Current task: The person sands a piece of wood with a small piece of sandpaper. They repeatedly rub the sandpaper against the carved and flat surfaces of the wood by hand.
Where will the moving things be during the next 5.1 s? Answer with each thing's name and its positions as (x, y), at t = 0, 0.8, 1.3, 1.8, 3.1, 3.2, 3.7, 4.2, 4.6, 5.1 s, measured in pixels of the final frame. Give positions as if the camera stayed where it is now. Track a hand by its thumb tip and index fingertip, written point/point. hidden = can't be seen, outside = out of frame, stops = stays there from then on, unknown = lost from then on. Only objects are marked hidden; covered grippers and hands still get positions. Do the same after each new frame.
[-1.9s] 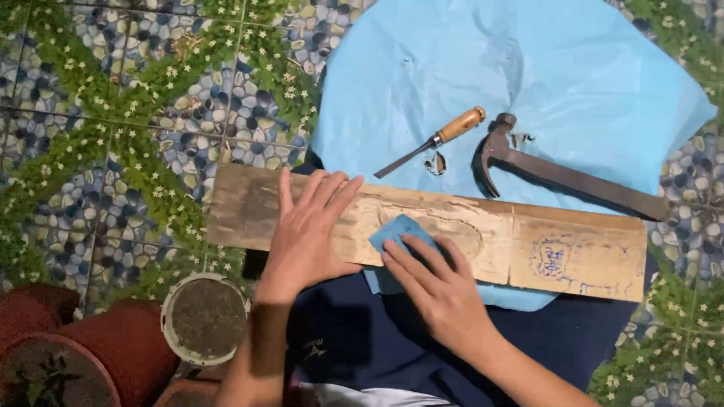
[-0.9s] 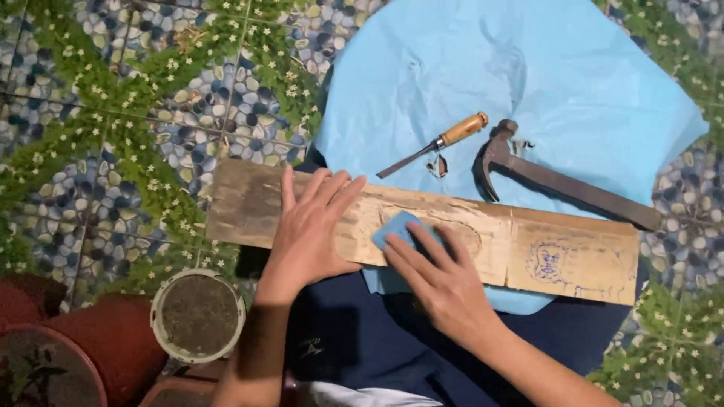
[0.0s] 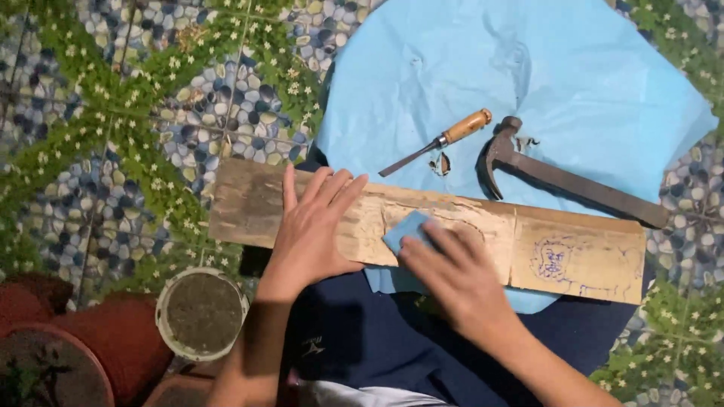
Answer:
small blue sandpaper piece: (409, 234) (413, 247) (413, 245) (411, 255) (412, 250) (414, 248) (406, 269) (405, 273) (407, 271) (401, 261)
left hand: (366, 267)/(366, 178) (366, 270)/(365, 180) (358, 271)/(365, 182) stops
right hand: (423, 280)/(403, 252) (389, 319)/(399, 261) (416, 251)/(422, 224) (407, 253)/(408, 248) (411, 251)/(416, 210) (412, 252)/(416, 215) (406, 257)/(403, 245) (398, 262)/(395, 256) (402, 254)/(401, 249) (404, 248)/(402, 245)

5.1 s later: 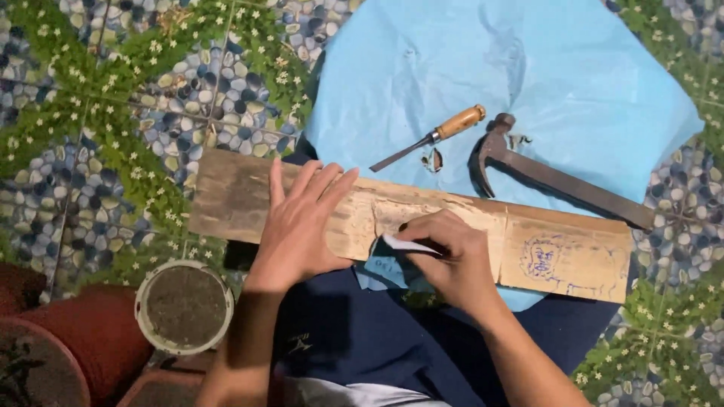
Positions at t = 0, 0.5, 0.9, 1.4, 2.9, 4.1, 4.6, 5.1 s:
right hand: (398, 244)/(397, 240) (391, 244)/(391, 242) (401, 242)/(395, 236) (386, 245)/(386, 242) (388, 246)/(387, 242) (383, 249)/(383, 225) (377, 245)/(376, 239) (388, 245)/(385, 239)

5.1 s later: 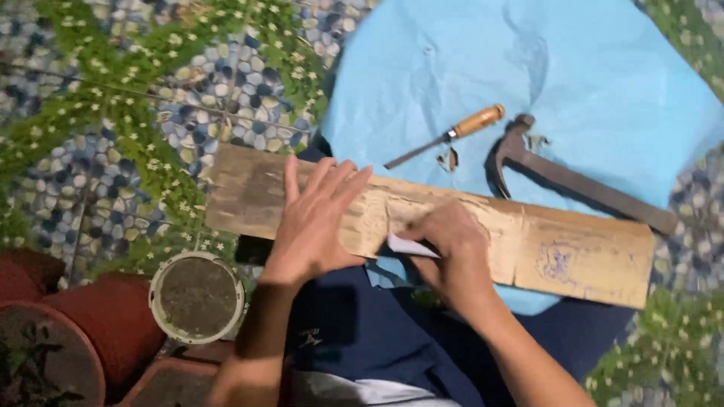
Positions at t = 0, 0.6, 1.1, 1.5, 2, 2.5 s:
small blue sandpaper piece: (404, 252) (413, 262) (388, 249) (393, 251) hidden hidden
left hand: (358, 265)/(372, 171) (355, 265)/(370, 174) (355, 267)/(366, 173) (361, 263)/(371, 173) (375, 217)/(372, 178) (372, 226)/(367, 184)
right hand: (403, 244)/(401, 237) (413, 251)/(409, 249) (392, 238)/(385, 234) (393, 238)/(394, 241) unknown

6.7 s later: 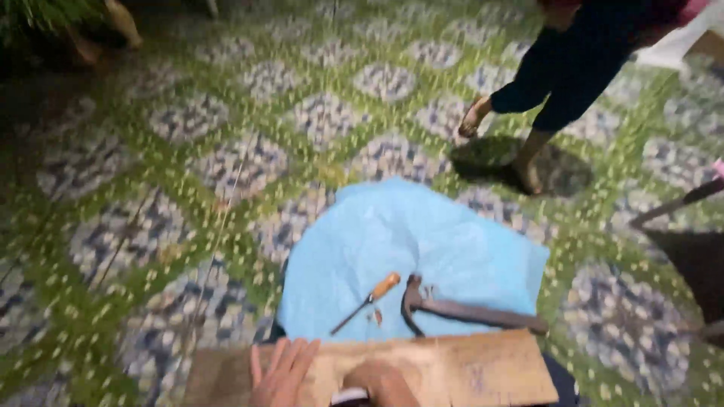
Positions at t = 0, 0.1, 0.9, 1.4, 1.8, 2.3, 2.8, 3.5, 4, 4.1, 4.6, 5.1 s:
small blue sandpaper piece: (348, 398) (356, 396) outside (344, 401) (339, 379) (345, 383) (336, 366) (345, 399) (356, 404) outside (352, 366) (355, 368)
left hand: (301, 383)/(316, 340) outside/(317, 341) outside/(317, 347) outside/(315, 347) outside/(315, 347) outside/(314, 348) outside/(315, 345) outside/(315, 348) outside/(312, 343) outside/(312, 345) outside/(312, 345) outside/(313, 347)
right hand: (355, 399)/(342, 388) (353, 401)/(354, 397) outside/(358, 404) (340, 400)/(342, 399) (335, 389)/(340, 381) (330, 383)/(346, 377) (329, 369)/(347, 371) (332, 397)/(343, 397) (347, 404)/(358, 403) (353, 405)/(364, 403) (345, 367)/(356, 365) (354, 368)/(363, 332)

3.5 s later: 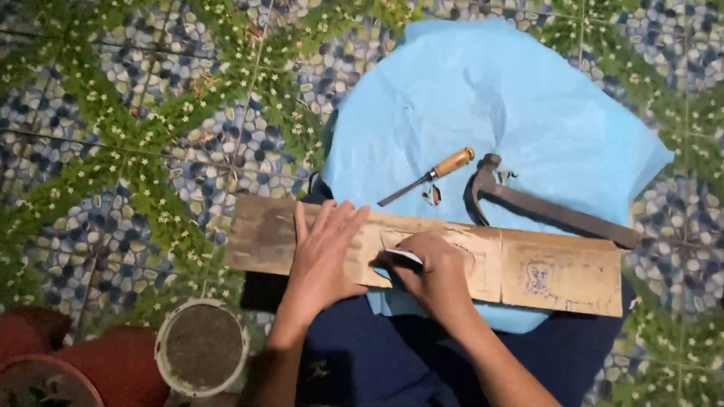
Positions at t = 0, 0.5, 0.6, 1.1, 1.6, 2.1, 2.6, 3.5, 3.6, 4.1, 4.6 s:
small blue sandpaper piece: (397, 265) (408, 271) (418, 279) (407, 233) (417, 239) (423, 234) (402, 239) (400, 247) (405, 249) (403, 239) (402, 225)
left hand: (370, 291)/(368, 208) (367, 284)/(365, 202) (368, 286)/(366, 204) (357, 287)/(365, 204) (365, 287)/(366, 206) (368, 287)/(366, 206) (375, 283)/(367, 204) (368, 284)/(365, 204) (370, 271)/(365, 204) (341, 229)/(368, 203) (373, 237)/(368, 210)
right hand: (383, 260)/(395, 262) (398, 269)/(410, 270) (405, 271)/(416, 271) (398, 233)/(411, 233) (413, 237)/(437, 204) (392, 269)/(401, 237) (393, 266)/(395, 236) (388, 273)/(383, 240) (394, 275)/(391, 241) (395, 258)/(389, 237) (372, 223)/(367, 212)

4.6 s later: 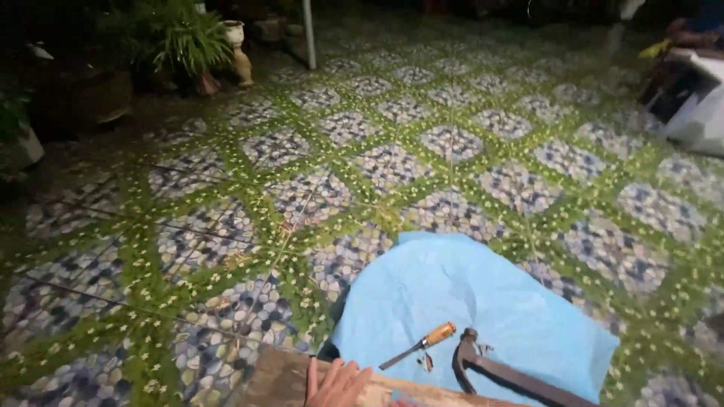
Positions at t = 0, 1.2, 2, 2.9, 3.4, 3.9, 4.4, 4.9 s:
small blue sandpaper piece: (403, 400) outside outside outside outside (441, 385) (447, 389) (448, 377)
left hand: (377, 398)/(372, 371) outside/(371, 358) outside/(372, 357) outside/(375, 355) outside/(382, 374) outside outside outside
right hand: (373, 396)/(369, 383) outside/(386, 394) outside/(396, 397) outside outside outside/(455, 368) outside (467, 396)/(471, 365)

